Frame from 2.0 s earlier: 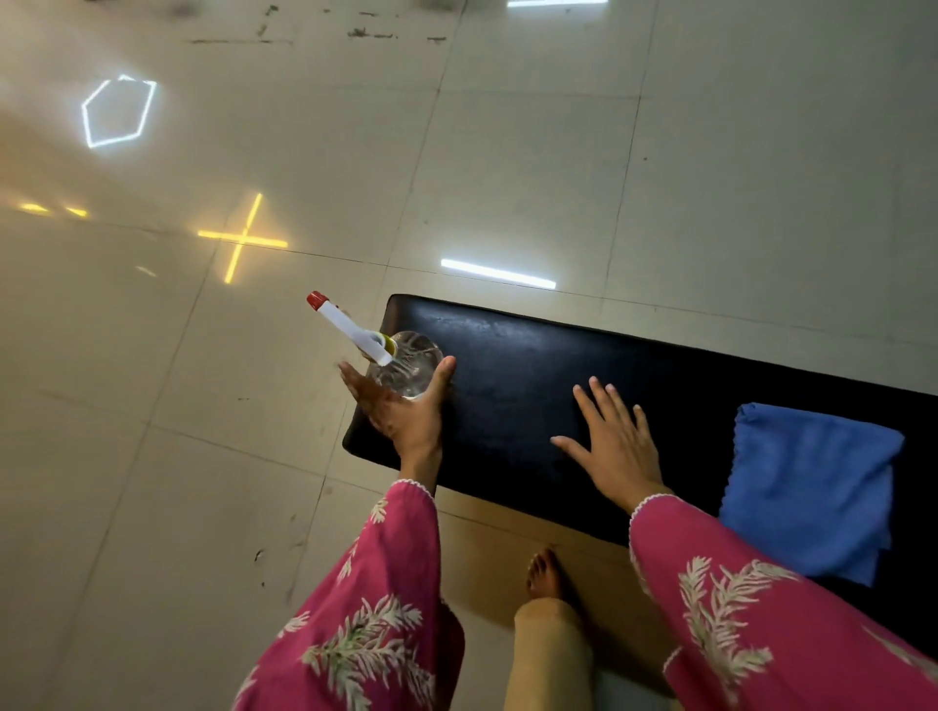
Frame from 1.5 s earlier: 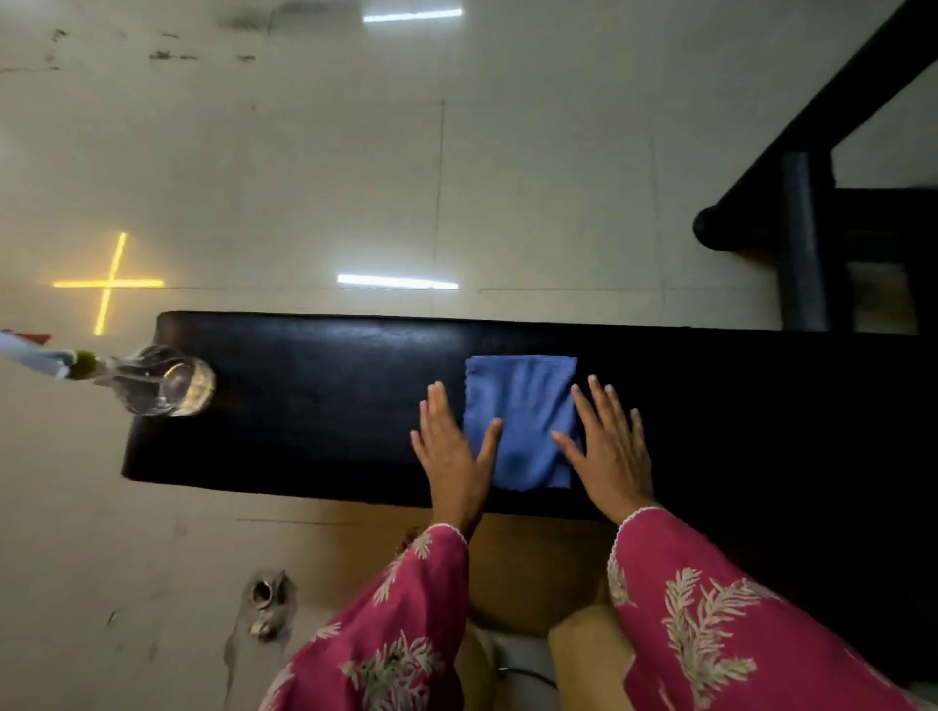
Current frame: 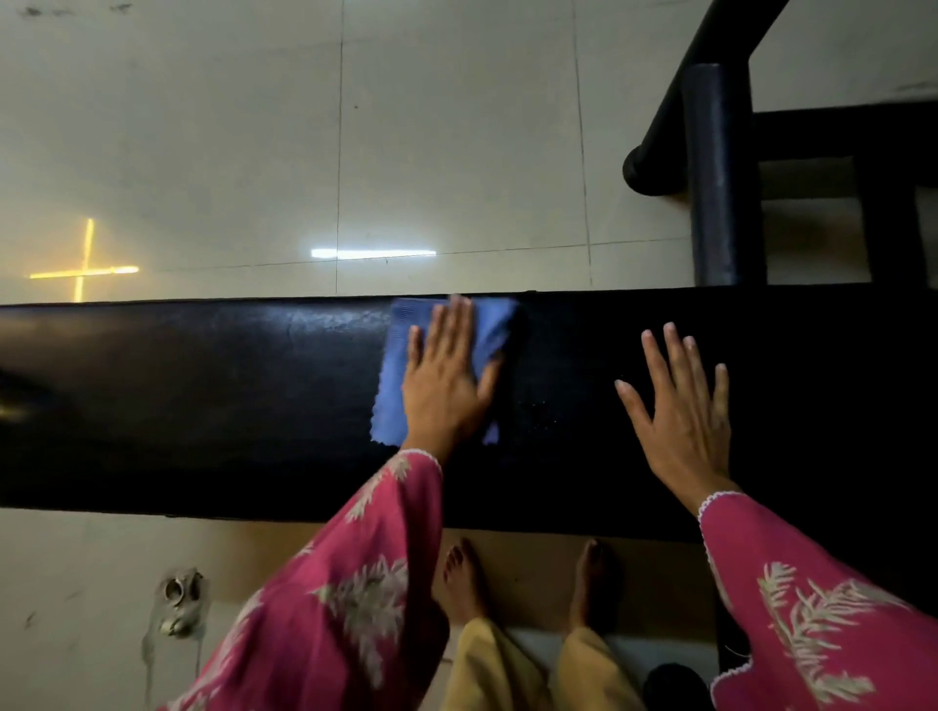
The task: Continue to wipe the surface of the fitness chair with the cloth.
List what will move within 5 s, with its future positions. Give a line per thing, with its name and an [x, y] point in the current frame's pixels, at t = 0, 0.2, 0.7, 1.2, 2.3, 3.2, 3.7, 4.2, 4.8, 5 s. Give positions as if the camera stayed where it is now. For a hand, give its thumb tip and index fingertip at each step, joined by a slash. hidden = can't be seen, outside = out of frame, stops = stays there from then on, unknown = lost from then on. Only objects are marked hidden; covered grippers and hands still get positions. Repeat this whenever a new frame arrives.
blue cleaning cloth: [438, 369] [463, 352] [489, 358] [492, 384] [524, 437] [643, 391] [643, 392] [653, 350] [639, 348] [628, 350]
left hand: [496, 351]/[461, 303] [543, 322]/[486, 278] [555, 355]/[517, 293] [552, 374]/[519, 318] [427, 376]/[393, 335] [494, 376]/[464, 333] [525, 368]/[492, 326] stops
right hand: [623, 382]/[652, 334] [627, 380]/[654, 334] [629, 384]/[653, 334] [663, 403]/[688, 351] [519, 416]/[538, 364] [594, 364]/[627, 317] [581, 366]/[612, 322] [593, 323]/[615, 279] [583, 319]/[598, 273] [565, 334]/[581, 288]

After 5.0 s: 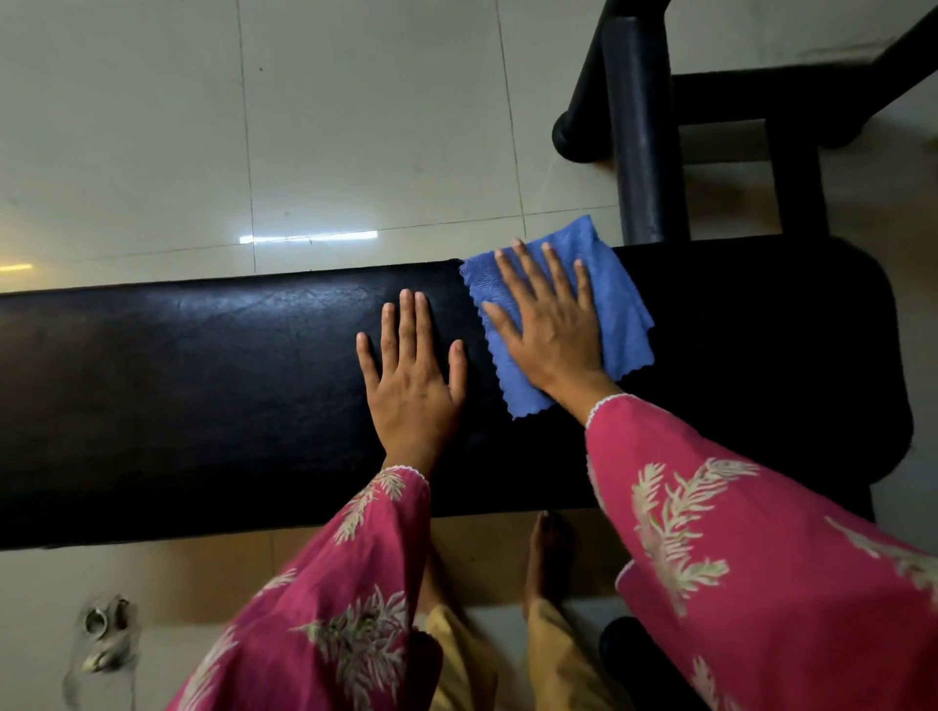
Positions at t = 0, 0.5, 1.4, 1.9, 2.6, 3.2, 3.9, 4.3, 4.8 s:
blue cleaning cloth: [557, 315] [605, 365] [668, 392] [670, 376] [682, 330] [694, 306] [688, 343] [712, 368] [764, 397]
left hand: [451, 342]/[411, 299] [454, 342]/[413, 297] [498, 369]/[465, 321] [500, 366]/[466, 318] [576, 327]/[546, 276] [574, 325]/[547, 275] [576, 327]/[547, 275] [582, 326]/[549, 271] [642, 347]/[622, 291]
right hand: [490, 302]/[506, 252] [552, 342]/[585, 298] [625, 369]/[666, 325] [600, 361]/[638, 313] [618, 306]/[652, 260] [626, 281]/[656, 236] [633, 337]/[660, 288] [667, 371]/[694, 317] [714, 386]/[761, 348]

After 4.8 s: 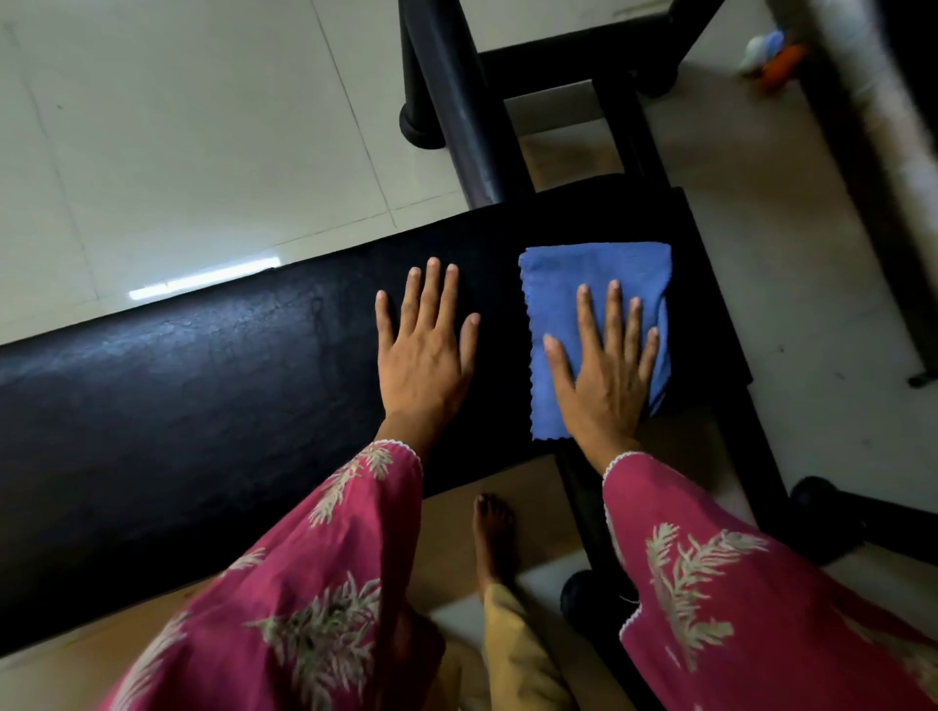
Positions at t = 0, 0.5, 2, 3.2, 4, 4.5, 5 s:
blue cleaning cloth: [595, 336] [618, 338] [614, 248] [666, 279] [629, 340] [639, 299] [565, 335]
left hand: [469, 315]/[444, 265] [473, 318]/[444, 266] [491, 261]/[459, 212] [496, 262]/[462, 213] [493, 264]/[461, 216] [497, 267]/[465, 219] [442, 337]/[425, 278]
right hand: [549, 337]/[585, 290] [576, 337]/[615, 291] [563, 232]/[597, 186] [640, 264]/[686, 233] [574, 346]/[611, 308] [589, 294]/[636, 251] [541, 317]/[543, 332]

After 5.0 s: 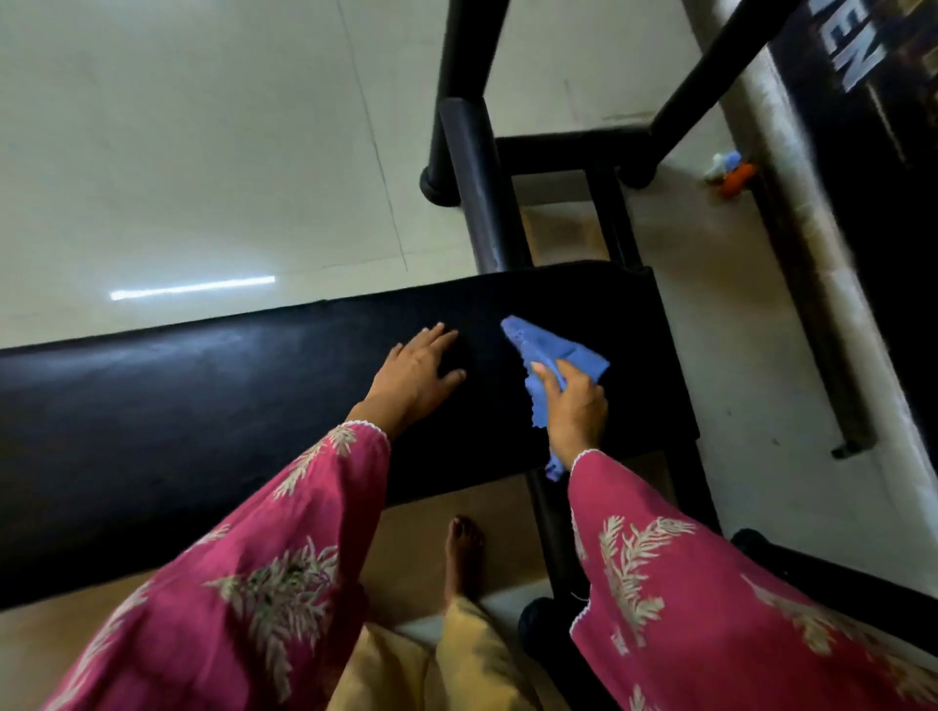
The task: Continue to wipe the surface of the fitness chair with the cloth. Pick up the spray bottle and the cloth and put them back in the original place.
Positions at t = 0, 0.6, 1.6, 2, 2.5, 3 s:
blue cleaning cloth: [553, 378] outside outside outside outside outside
left hand: [460, 369]/[452, 322] outside outside outside outside outside
right hand: [537, 363]/[536, 374] outside outside outside outside outside

